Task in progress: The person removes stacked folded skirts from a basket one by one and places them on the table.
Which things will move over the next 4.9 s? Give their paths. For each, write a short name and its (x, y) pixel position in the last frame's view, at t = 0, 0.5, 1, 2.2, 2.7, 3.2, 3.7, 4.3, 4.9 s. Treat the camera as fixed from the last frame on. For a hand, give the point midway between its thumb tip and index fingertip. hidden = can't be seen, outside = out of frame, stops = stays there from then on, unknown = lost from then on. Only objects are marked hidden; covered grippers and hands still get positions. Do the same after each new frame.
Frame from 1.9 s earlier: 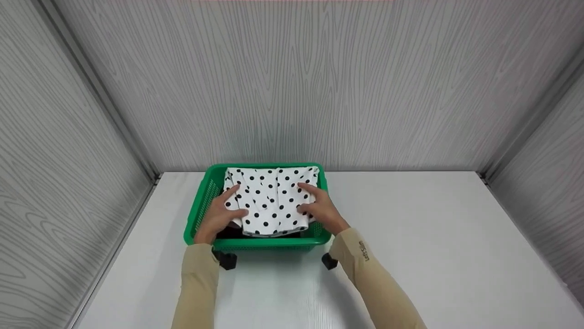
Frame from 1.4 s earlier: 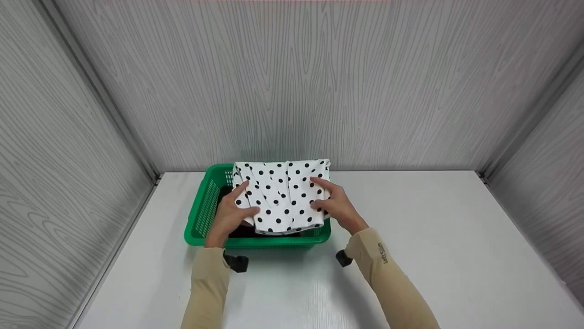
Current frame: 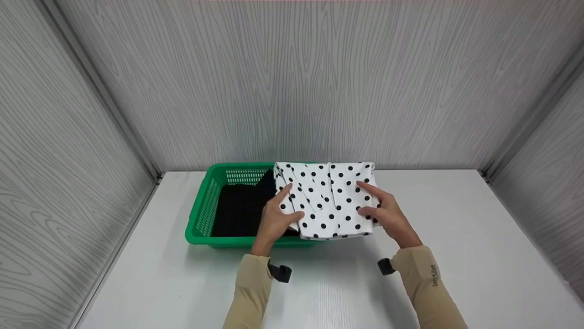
white polka-dot skirt: (326, 199) (344, 205) (362, 212) (380, 241) (381, 240) (379, 241) (379, 237) (375, 211) (372, 205)
left hand: (293, 194) (311, 200) (331, 206) (351, 238) (339, 240) (358, 270) (355, 271) (349, 236) (352, 228)
right hand: (355, 193) (372, 199) (392, 207) (403, 231) (411, 237) unknown

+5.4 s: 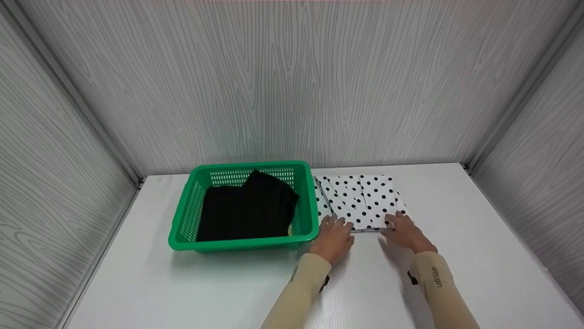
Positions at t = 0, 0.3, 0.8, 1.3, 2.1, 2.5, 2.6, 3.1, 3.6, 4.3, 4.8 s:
left hand: (347, 227) (348, 217) (318, 210) (288, 206) (249, 203) (234, 203) (232, 204) (220, 205) (217, 204) (211, 208) (212, 210)
right hand: (380, 219) (376, 210) (345, 202) (310, 201) (285, 199) (280, 197) (280, 197) (283, 197) (282, 203) (280, 208) (274, 214)

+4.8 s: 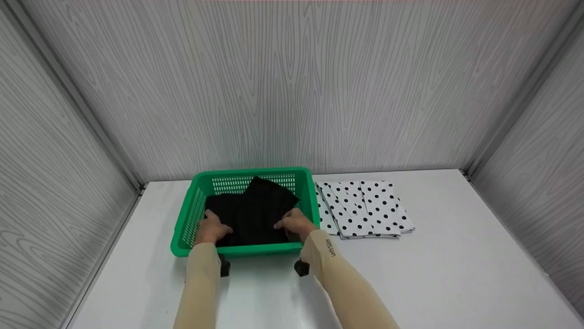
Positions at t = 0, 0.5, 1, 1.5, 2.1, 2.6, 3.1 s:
left hand: (214, 216) (215, 211) (228, 213) (227, 213) (227, 213) (226, 208) unknown
right hand: (276, 220) (271, 214) (265, 211) (266, 214) (268, 211) (270, 205) unknown

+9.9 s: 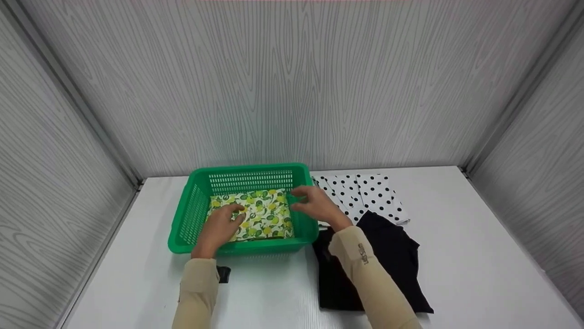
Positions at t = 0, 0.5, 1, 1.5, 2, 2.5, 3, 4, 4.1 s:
lemon-print folded skirt: (248, 216) (248, 216) (248, 216) (248, 216) (250, 216) (251, 217) (251, 217) (264, 197) hidden
left hand: (242, 208) (231, 207) (226, 204) (221, 205) (222, 208) (224, 212) (225, 211) (231, 192) unknown
right hand: (287, 195) (280, 199) (274, 202) (273, 204) (272, 207) (268, 212) (269, 214) (289, 188) unknown

